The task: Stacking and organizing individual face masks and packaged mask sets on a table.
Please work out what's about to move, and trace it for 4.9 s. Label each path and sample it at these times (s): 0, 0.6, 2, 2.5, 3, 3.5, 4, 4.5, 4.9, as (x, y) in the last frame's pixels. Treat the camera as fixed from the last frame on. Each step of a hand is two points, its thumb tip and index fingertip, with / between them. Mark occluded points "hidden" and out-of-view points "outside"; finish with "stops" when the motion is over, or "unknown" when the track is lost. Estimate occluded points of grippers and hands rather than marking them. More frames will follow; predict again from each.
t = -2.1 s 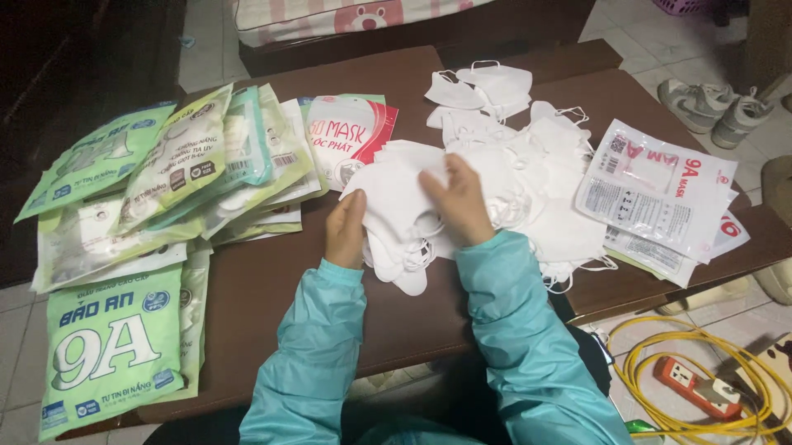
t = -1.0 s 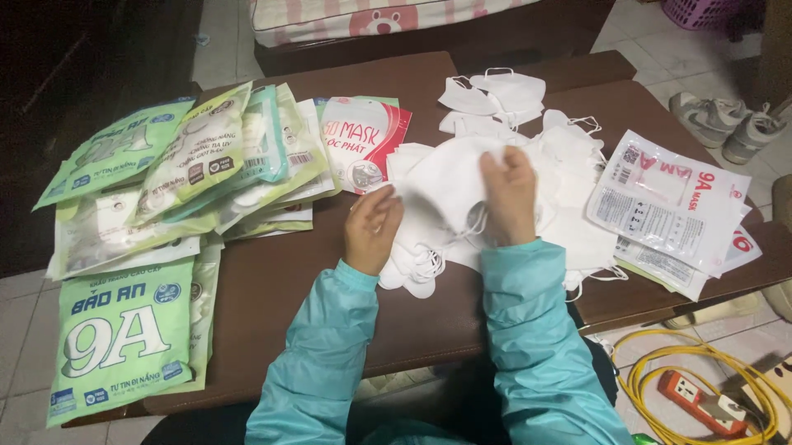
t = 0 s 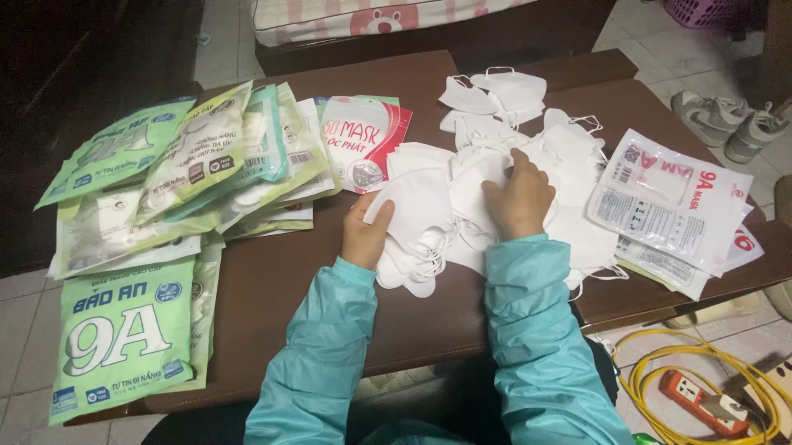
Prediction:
white folded face mask: (478, 185) (449, 185) (414, 210) hidden hidden hidden hidden hidden hidden
white folded face mask: hidden hidden (478, 191) (417, 210) (416, 214) (414, 216) hidden hidden hidden
white folded face mask: hidden hidden hidden hidden (480, 197) (477, 176) (412, 217) (412, 220) hidden
white folded face mask: hidden hidden hidden hidden hidden hidden (483, 189) (483, 174) (412, 220)
left hand: (393, 203)/(391, 193) (387, 199)/(391, 189) (391, 209)/(393, 195) (395, 201)/(396, 195) (391, 209)/(388, 190) (387, 200)/(393, 198) (399, 205)/(392, 201) (397, 206)/(390, 202) (405, 209)/(399, 207)
right hand: (489, 186)/(515, 152) (466, 163)/(474, 153) (505, 171)/(507, 166) (436, 182)/(442, 173) (499, 186)/(528, 157) (514, 156)/(517, 151) (481, 191)/(507, 176) (509, 162)/(521, 157) (431, 197)/(446, 166)

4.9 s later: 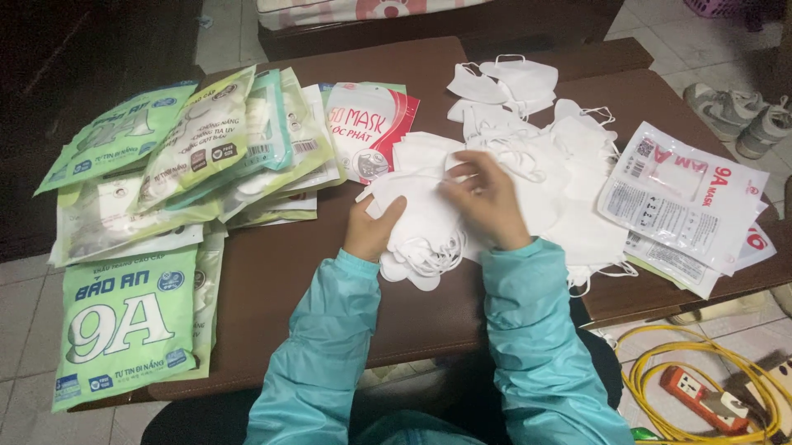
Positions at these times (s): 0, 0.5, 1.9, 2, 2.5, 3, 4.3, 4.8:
white folded face mask: hidden (498, 187) (417, 204) (413, 204) (399, 190) (399, 190) hidden hidden
white folded face mask: hidden hidden (501, 186) (507, 173) (441, 246) (434, 239) (422, 207) (418, 199)
left hand: (412, 198)/(406, 197) (400, 197)/(397, 191) (395, 198)/(374, 167) (390, 199)/(351, 165) (406, 206)/(419, 198) (400, 202)/(414, 210) (395, 193)/(393, 191) (376, 187)/(382, 183)
right hand: (438, 187)/(454, 155) (521, 188)/(528, 174) (521, 230)/(498, 203) (532, 216)/(517, 194) (460, 227)/(464, 213) (470, 212)/(461, 210) (533, 215)/(526, 179) (566, 176)/(567, 162)

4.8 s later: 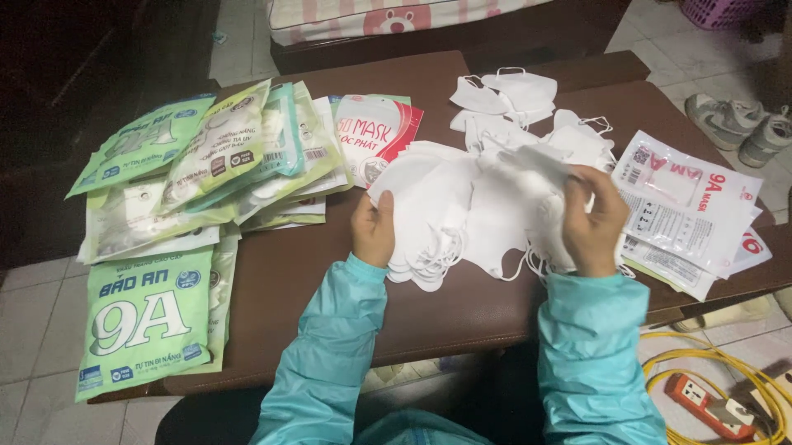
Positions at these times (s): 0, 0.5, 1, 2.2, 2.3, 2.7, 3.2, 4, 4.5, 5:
white folded face mask: (540, 183) (442, 247) (429, 224) hidden hidden hidden hidden hidden hidden hidden
white folded face mask: (497, 230) (493, 232) (490, 234) (431, 216) (430, 214) (428, 215) hidden hidden hidden hidden
white folded face mask: hidden hidden (506, 185) (503, 192) (503, 190) (505, 186) (449, 209) (430, 211) hidden hidden
white folded face mask: hidden hidden hidden hidden hidden hidden (524, 184) (511, 170) (434, 200) (433, 203)
left hand: (385, 192)/(391, 188) (435, 228)/(437, 212) (403, 208)/(410, 198) (408, 209)/(413, 193) (408, 209)/(414, 194) (407, 206)/(410, 193) (411, 206)/(411, 195) (408, 200)/(413, 194) (412, 200)/(412, 198) (412, 208)/(417, 196)
right hand: (570, 181)/(571, 168) (468, 214)/(471, 206) (497, 218)/(510, 202) (511, 211)/(516, 200) (512, 211)/(516, 200) (518, 192)/(526, 181) (454, 213)/(457, 205) (534, 188)/(538, 187) (519, 178)/(539, 152) (537, 169)/(540, 170)

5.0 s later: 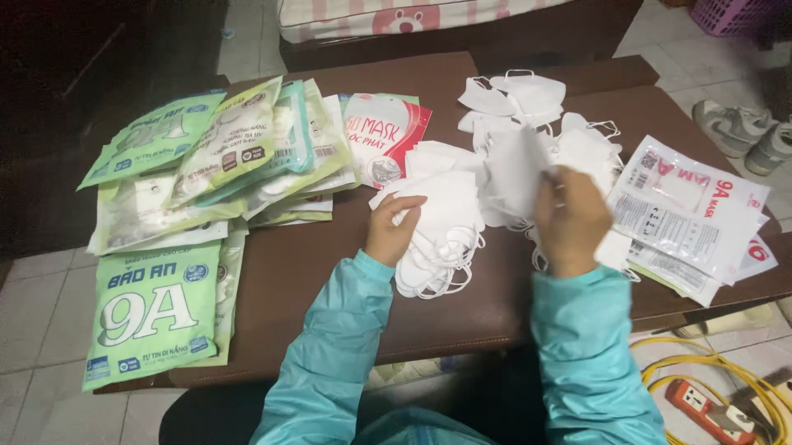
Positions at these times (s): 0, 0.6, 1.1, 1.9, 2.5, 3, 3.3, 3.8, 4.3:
white folded face mask: (517, 167) (441, 229) (445, 225) hidden hidden hidden hidden hidden hidden
white folded face mask: hidden (528, 176) (524, 179) (471, 178) (453, 188) (447, 187) (446, 187) (444, 185) hidden
white folded face mask: hidden hidden hidden hidden hidden hidden hidden (510, 172) (446, 197)
left hand: (419, 209)/(425, 198) (420, 201)/(422, 200) (426, 204)/(421, 200) (422, 165)/(411, 145) (432, 170)/(426, 165) (426, 170)/(419, 166) (425, 171)/(417, 169) (418, 167)/(414, 167) (422, 166)/(432, 160)
right hand: (547, 173)/(551, 174) (466, 207)/(465, 197) (528, 184)/(564, 164) (519, 146)/(522, 132) (499, 150)/(496, 141) (479, 166)/(487, 153) (478, 166)/(485, 164) (541, 146)/(544, 149) (485, 156)/(494, 157)

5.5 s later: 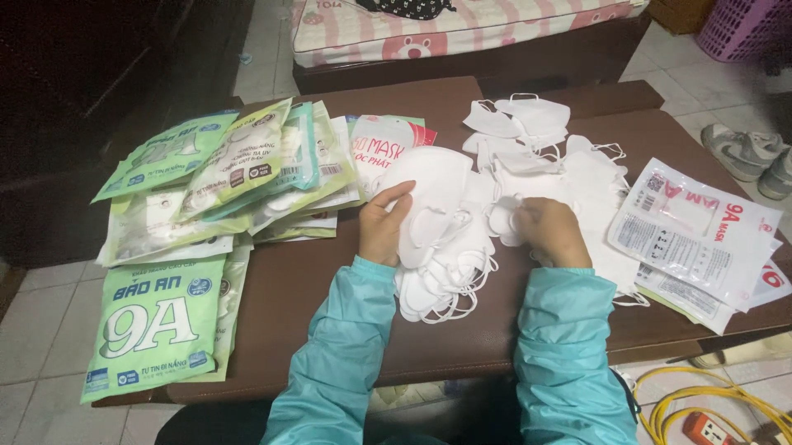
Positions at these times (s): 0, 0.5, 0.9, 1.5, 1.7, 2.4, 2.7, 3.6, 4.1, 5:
white folded face mask: (517, 208) (440, 192) (425, 200) (429, 200) hidden hidden hidden hidden hidden hidden
white folded face mask: hidden hidden (515, 205) (516, 187) (444, 194) (442, 213) (435, 202) hidden hidden hidden
white folded face mask: hidden hidden hidden hidden hidden hidden (515, 200) (429, 198) (408, 193) (405, 177)
white folded face mask: hidden hidden hidden hidden hidden hidden hidden (518, 199) (449, 195) (441, 210)
left hand: (407, 197)/(404, 183) (405, 194)/(411, 194) (406, 196)/(372, 157) (406, 194)/(406, 180) (403, 186)/(410, 179) (437, 211)/(417, 166) (413, 201)/(412, 181) (406, 197)/(406, 180) (406, 187)/(412, 177) (406, 195)/(382, 165)
right hand: (517, 216)/(519, 207) (451, 228)/(436, 219) (512, 222)/(517, 192) (530, 183)/(532, 175) (485, 203)/(483, 183) (468, 199)/(493, 157) (510, 199)/(524, 183) (510, 215)/(523, 206) (465, 208)/(467, 202) (438, 258)/(478, 209)

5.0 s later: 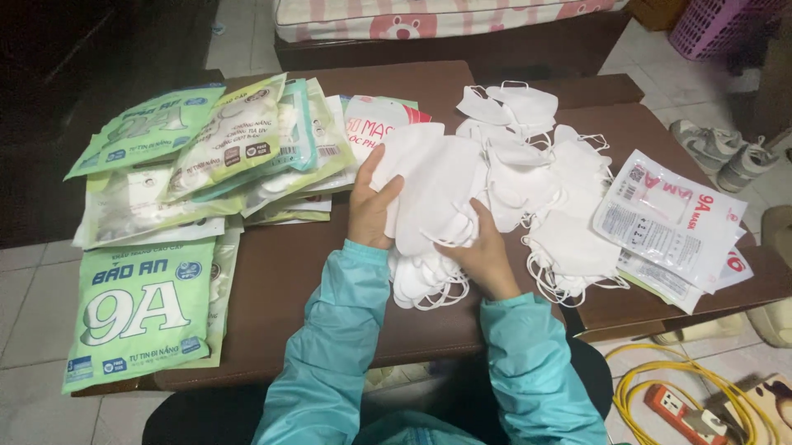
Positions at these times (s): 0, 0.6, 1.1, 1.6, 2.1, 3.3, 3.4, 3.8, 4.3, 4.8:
white folded face mask: (439, 195) (424, 194) (385, 196) (396, 195) (426, 198) (409, 154) (411, 151) stops
stack of white face masks: (426, 277) (426, 277) (417, 248) (478, 197) (512, 191) stops
small bunch of white face masks: (455, 241) (522, 196) (522, 196) hidden hidden hidden hidden hidden hidden hidden
white folded face mask: hidden hidden hidden hidden (506, 178) (434, 202) stops
left hand: (405, 179)/(380, 148) (397, 180)/(393, 158) (370, 180)/(372, 164) (380, 180)/(381, 166) (405, 184)/(404, 171) (411, 182)/(410, 180) stops
right hand: (435, 243)/(475, 195) (534, 196)/(561, 166) (402, 230)/(427, 179) (485, 187)/(502, 155) (536, 160)/(545, 152) (463, 217)/(455, 219) (468, 223)/(461, 224) (487, 212)/(484, 207) (519, 187)/(525, 176) (519, 164)/(543, 153)

